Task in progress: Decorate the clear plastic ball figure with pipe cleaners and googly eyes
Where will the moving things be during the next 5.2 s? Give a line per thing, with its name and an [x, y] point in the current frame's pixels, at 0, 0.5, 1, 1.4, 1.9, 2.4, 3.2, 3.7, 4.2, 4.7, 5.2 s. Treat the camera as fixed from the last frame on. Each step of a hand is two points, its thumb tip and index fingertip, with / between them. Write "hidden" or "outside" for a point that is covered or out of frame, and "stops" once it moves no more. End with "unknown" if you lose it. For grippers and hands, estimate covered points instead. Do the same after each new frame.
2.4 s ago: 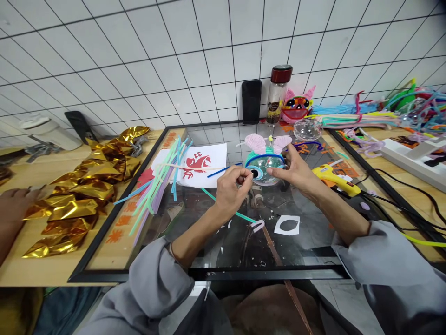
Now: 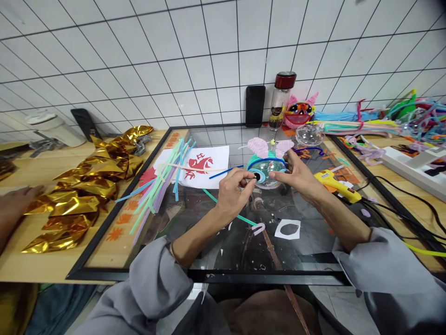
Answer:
left hand: [252, 180]/[254, 180] [249, 182]/[250, 176] [251, 186]/[248, 171] [252, 185]/[249, 172] [251, 185]/[248, 171] [247, 183]/[248, 175] [269, 213]/[271, 216] [270, 204]/[272, 207] [268, 201]/[270, 203] [269, 204]/[272, 206] [269, 202]/[268, 215]
right hand: [266, 174]/[275, 148] [265, 173]/[274, 148] [265, 173]/[274, 144] [264, 173]/[275, 144] [275, 163]/[283, 141] [318, 142]/[327, 136] [322, 155]/[310, 160] [282, 200]/[283, 206] [275, 205]/[277, 213] [277, 205]/[284, 217] [275, 205]/[279, 215]

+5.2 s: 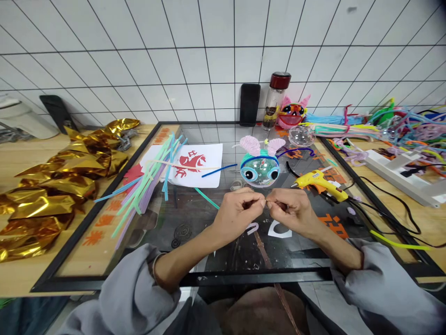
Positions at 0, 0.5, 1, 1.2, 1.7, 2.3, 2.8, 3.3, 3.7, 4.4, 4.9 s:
yellow hot glue gun: [320, 182] [320, 182] [320, 182] [316, 181] [322, 175] [344, 168] [336, 169] [415, 154] [428, 129] [315, 161] [313, 162]
short black pipe cleaner: [291, 169] [291, 169] [291, 169] [291, 169] [297, 164] [333, 157] [320, 156] [322, 179] [329, 189] stops
tiny white paper dot: [266, 199] [265, 196] [263, 197] [265, 198] [263, 195] hidden hidden hidden hidden [258, 182] [258, 183]
left hand: [263, 201]/[262, 215] [268, 197]/[265, 201] [263, 200]/[264, 201] [265, 201]/[265, 202] [266, 196]/[263, 200] [276, 207]/[275, 211] [343, 195]/[331, 201] [334, 209]/[332, 214] [315, 217]/[317, 220] [257, 184]/[258, 186] [255, 185]/[259, 187]
right hand: [269, 204]/[273, 214] [277, 191]/[288, 208] [302, 184]/[298, 183] [309, 184]/[325, 177] [315, 181]/[324, 177] [333, 168]/[338, 170] [323, 177]/[331, 174] [390, 156]/[400, 168] [384, 138]/[390, 146] [303, 171]/[318, 170] [305, 173]/[319, 173]

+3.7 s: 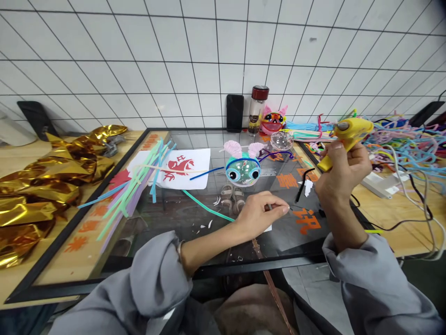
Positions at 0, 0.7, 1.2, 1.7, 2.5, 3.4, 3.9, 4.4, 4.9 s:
yellow hot glue gun: [348, 133] [281, 160] [280, 161] [279, 162] [281, 163] [280, 163] [284, 163] [288, 161] [300, 158]
left hand: [288, 209]/[290, 211] [237, 182]/[239, 185] [236, 183]/[240, 185] [237, 183]/[240, 186] [237, 180]/[239, 185] [238, 180]/[240, 186] [238, 180]/[239, 187] [238, 180]/[239, 186] [240, 185]/[242, 191]
right hand: [332, 140]/[338, 147] [277, 170]/[288, 168] [278, 172]/[289, 170] [278, 172]/[288, 173] [279, 174]/[290, 179] [278, 174]/[288, 175] [279, 174]/[291, 180] [281, 172]/[293, 171] [296, 166]/[300, 166]

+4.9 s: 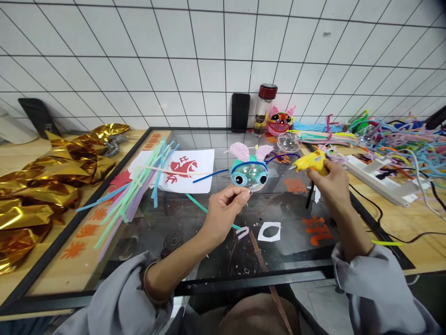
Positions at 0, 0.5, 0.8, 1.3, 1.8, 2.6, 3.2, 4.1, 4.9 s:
yellow hot glue gun: [311, 162] [304, 180] [314, 187] stops
tiny white paper dot: [250, 192] [257, 196] [261, 195] [264, 202] [262, 202] [262, 205] [261, 203] [261, 202] [273, 177]
left hand: [249, 192]/[250, 197] [255, 199]/[256, 204] [263, 196]/[259, 199] [266, 204]/[263, 210] [265, 204]/[259, 210] [267, 208]/[260, 211] [264, 204]/[260, 208] [264, 204]/[260, 209] [254, 188]/[256, 173]
right hand: [306, 170]/[310, 171] [301, 184]/[308, 181] [294, 179]/[289, 176] [266, 204]/[265, 200] [262, 206]/[265, 205] [262, 206]/[264, 208] [263, 205]/[263, 207] [261, 203]/[261, 206] [275, 179]/[274, 182]

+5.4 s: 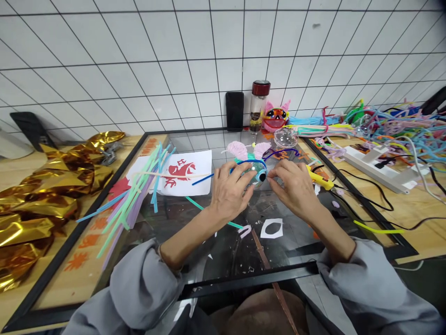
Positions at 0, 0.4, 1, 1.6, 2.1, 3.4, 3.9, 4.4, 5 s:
left hand: [252, 184]/[255, 173] [252, 184]/[256, 174] [252, 185]/[257, 174] [250, 183]/[257, 175] [250, 182]/[256, 176] [250, 182]/[257, 174] [251, 182]/[257, 176] [250, 183]/[256, 178] [243, 191]/[227, 161]
right hand: [269, 177]/[268, 179] [267, 177]/[267, 180] [266, 176]/[267, 180] [267, 176]/[267, 178] [267, 174]/[270, 177] [271, 179]/[265, 178] [273, 179]/[266, 177] [269, 166]/[262, 167] [270, 165]/[258, 168]

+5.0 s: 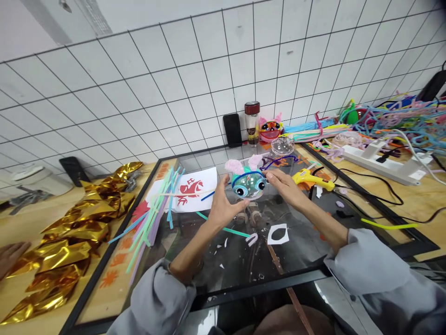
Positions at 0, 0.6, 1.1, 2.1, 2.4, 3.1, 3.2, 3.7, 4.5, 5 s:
right hand: [266, 174]/[258, 177] [255, 192]/[258, 172] [255, 192]/[257, 172] [260, 189]/[257, 174] [261, 189]/[257, 173] [259, 192]/[259, 170] stops

